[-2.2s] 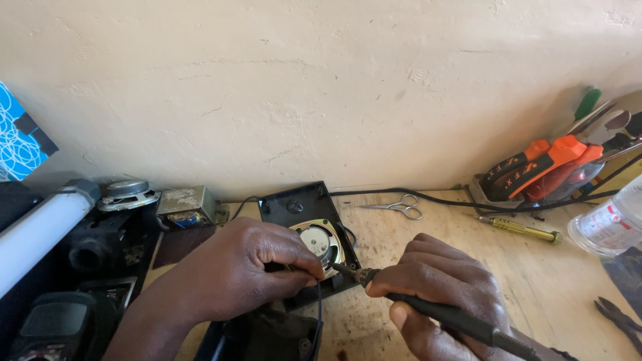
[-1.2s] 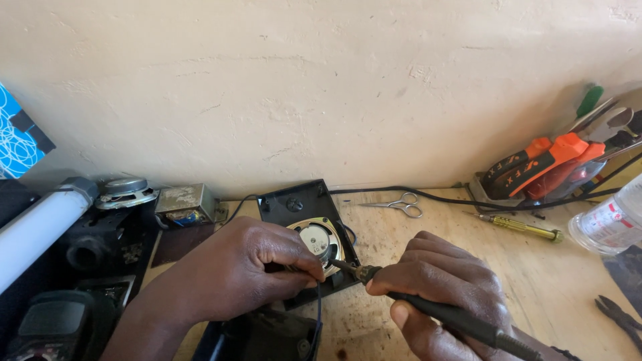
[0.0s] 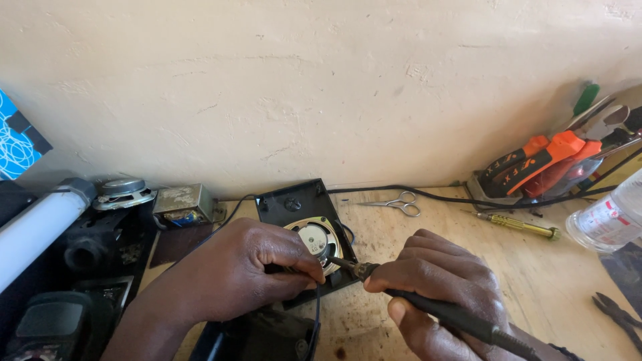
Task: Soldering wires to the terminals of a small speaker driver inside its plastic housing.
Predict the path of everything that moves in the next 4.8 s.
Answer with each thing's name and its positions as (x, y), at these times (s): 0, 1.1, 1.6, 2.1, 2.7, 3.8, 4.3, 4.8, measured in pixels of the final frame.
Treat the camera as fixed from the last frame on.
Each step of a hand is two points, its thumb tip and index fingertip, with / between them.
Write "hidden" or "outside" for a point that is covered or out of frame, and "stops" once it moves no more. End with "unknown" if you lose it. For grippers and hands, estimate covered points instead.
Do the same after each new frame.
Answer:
black soldering iron: (434, 307) (435, 306) (435, 306) (435, 306) (435, 306) (435, 306) (436, 308) (421, 279)
right hand: (392, 301)/(370, 286) (391, 301)/(370, 285) (392, 300)/(370, 286) (392, 299)/(370, 285) (391, 300)/(371, 286) (392, 300)/(371, 285) (396, 301)/(371, 286) (398, 280)/(382, 252)

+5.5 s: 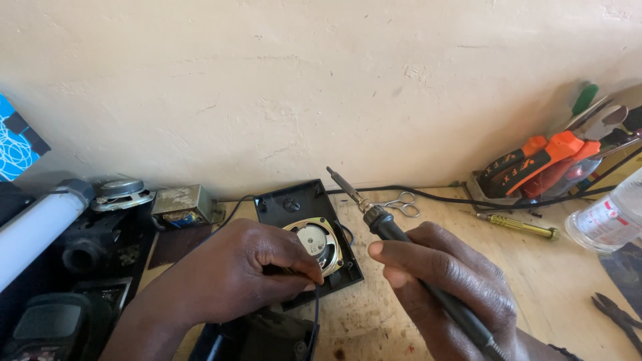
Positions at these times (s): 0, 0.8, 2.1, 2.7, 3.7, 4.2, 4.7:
black soldering iron: (413, 256) (389, 260) (441, 297) (434, 295) (425, 295) (423, 296) (422, 303)
right hand: (391, 275)/(390, 259) (354, 279)/(353, 268) (401, 294)/(377, 274) (392, 288)/(368, 275) (385, 290)/(361, 277) (386, 294)/(361, 282) (380, 297)/(361, 286)

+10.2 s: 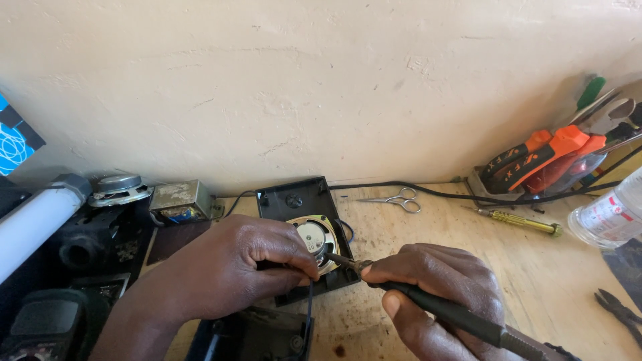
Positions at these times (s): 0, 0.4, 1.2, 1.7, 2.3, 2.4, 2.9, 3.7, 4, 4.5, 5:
black soldering iron: (431, 303) (432, 303) (432, 303) (431, 303) (432, 303) (431, 303) (403, 261) (378, 249) (381, 245) (386, 241) (390, 238)
black plastic housing back cover: (253, 336) (253, 336) (253, 336) (253, 336) (253, 336) (253, 336) (253, 336) (253, 336) (253, 336) (270, 341) (273, 348)
thin black speaker wire: (310, 299) (310, 300) (310, 299) (311, 299) (309, 300) (309, 299) (315, 302) (321, 291) (321, 281) (333, 280) (335, 302)
left hand: (310, 279)/(318, 280) (312, 281)/(318, 281) (311, 279)/(317, 281) (312, 279)/(318, 279) (310, 278)/(316, 281) (309, 279)/(317, 281) (305, 281)/(319, 282) (306, 282)/(322, 282) (294, 266)/(306, 262) (283, 327)/(304, 314) (271, 333)/(296, 331)
right hand: (385, 298)/(366, 282) (386, 299)/(366, 280) (385, 298)/(364, 280) (385, 300)/(364, 282) (386, 299)/(365, 281) (386, 298)/(366, 279) (380, 283)/(361, 257) (315, 309)/(338, 245) (321, 302)/(342, 243) (327, 296)/(353, 239) (332, 286)/(367, 232)

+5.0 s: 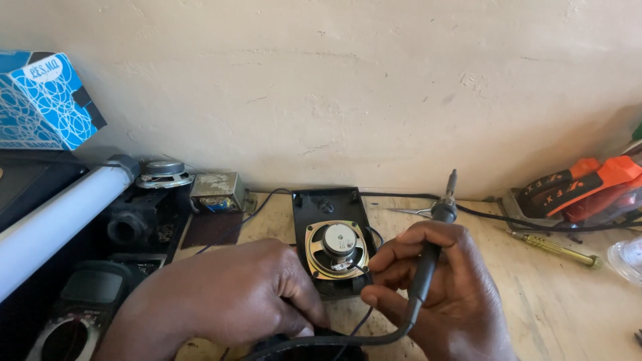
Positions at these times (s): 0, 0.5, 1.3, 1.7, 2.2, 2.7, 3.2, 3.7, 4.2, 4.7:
black soldering iron: (430, 254) (443, 245) (408, 269) (398, 269) (392, 271) (392, 271) (416, 248) (349, 223) stops
black plastic housing back cover: (311, 349) (285, 349) (248, 350) stops
thin black speaker wire: (369, 311) (382, 303) (375, 345) (351, 299) (341, 296) (341, 313) (335, 318) (327, 316) (347, 315) (315, 316)
left hand: (305, 334)/(327, 335) (278, 358)/outside (335, 295)/(330, 317) (344, 270)/(344, 289) (343, 315)/(333, 333) (346, 283)/(336, 311) (335, 286)/(328, 309) (328, 287)/(320, 309) (350, 296)/(322, 318) (320, 283)/(321, 306)
right hand: (367, 294)/(406, 245) (385, 280)/(423, 238) (358, 315)/(372, 298) (354, 323)/(366, 309) (346, 330)/(358, 310) (343, 325)/(354, 307) (368, 285)/(380, 278) (322, 263)/(335, 251) (317, 260)/(322, 249) (335, 246)/(324, 250)

